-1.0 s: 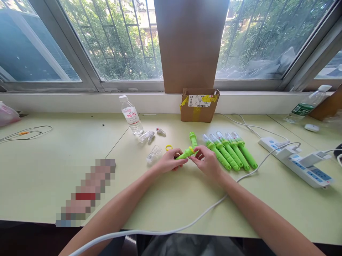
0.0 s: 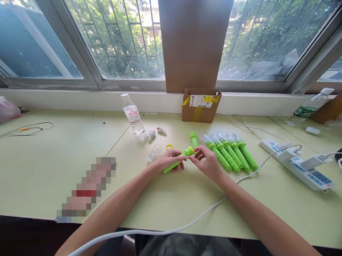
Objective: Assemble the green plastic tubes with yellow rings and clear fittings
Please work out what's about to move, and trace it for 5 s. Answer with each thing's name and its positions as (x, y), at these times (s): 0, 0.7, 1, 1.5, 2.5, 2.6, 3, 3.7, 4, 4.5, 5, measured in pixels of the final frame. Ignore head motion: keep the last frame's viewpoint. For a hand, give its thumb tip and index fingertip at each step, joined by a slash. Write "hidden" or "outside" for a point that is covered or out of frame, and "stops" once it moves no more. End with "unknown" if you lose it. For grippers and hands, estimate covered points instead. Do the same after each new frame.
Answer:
left hand: (186, 157)/(186, 162) (187, 156)/(185, 162) (187, 157)/(186, 163) (190, 162)/(184, 160) (186, 158)/(187, 160) (186, 158)/(188, 161) (189, 157)/(186, 161) (189, 157)/(182, 166) (189, 156)/(185, 164) (187, 153)/(185, 166) (185, 150)/(185, 167)

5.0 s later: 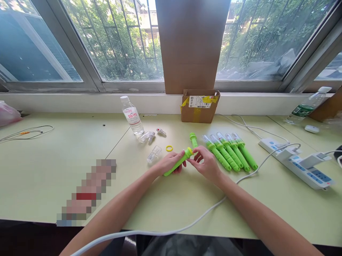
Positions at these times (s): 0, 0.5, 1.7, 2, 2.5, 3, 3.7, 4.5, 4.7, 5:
green plastic tube with yellow ring: (179, 162) (183, 158) (180, 163) (178, 163) (178, 163) (183, 154) (184, 154) (183, 159) stops
left hand: (184, 150)/(185, 167) (187, 153)/(183, 163) (185, 152)/(185, 166) (184, 151)/(184, 166) (183, 151)/(184, 166) (189, 157)/(180, 162) (188, 156)/(181, 164) (185, 152)/(183, 166) stops

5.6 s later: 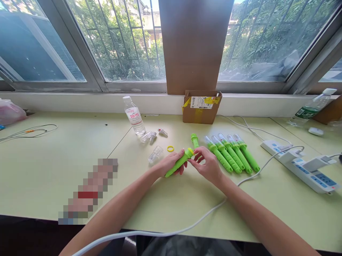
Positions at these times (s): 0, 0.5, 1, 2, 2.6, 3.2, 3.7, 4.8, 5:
green plastic tube with yellow ring: (180, 163) (180, 162) (184, 155) (184, 157) (183, 159) (182, 161) stops
left hand: (185, 149)/(186, 167) (185, 150)/(186, 165) (190, 156)/(183, 164) (188, 154)/(184, 165) stops

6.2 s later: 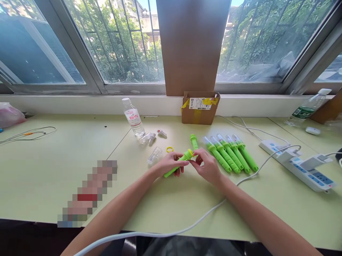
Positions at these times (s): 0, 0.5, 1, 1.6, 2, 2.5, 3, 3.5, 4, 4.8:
green plastic tube with yellow ring: (180, 162) (184, 155) (185, 157) (182, 160) (183, 158) (185, 156) (185, 156) (185, 155) (185, 156) (182, 161)
left hand: (190, 163)/(188, 165) (190, 157)/(178, 165) (188, 157)/(183, 167) (186, 154)/(181, 168) (186, 154)/(183, 167) (189, 157)/(181, 165) (189, 157)/(181, 165) (189, 157)/(180, 165) (188, 155)/(183, 166) (186, 152)/(183, 165)

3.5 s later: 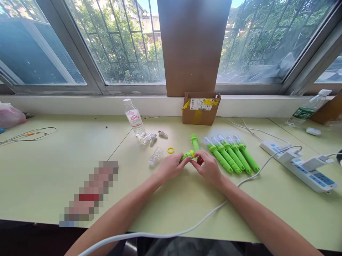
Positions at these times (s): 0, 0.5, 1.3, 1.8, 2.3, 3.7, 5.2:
green plastic tube with yellow ring: (186, 156) (186, 157) (183, 161) (181, 162) (186, 156) stops
left hand: (190, 158)/(181, 165) (189, 155)/(184, 166) (188, 152)/(185, 166) (187, 152)/(184, 166) (189, 162)/(183, 162) (191, 160)/(183, 164) (189, 159)/(186, 165)

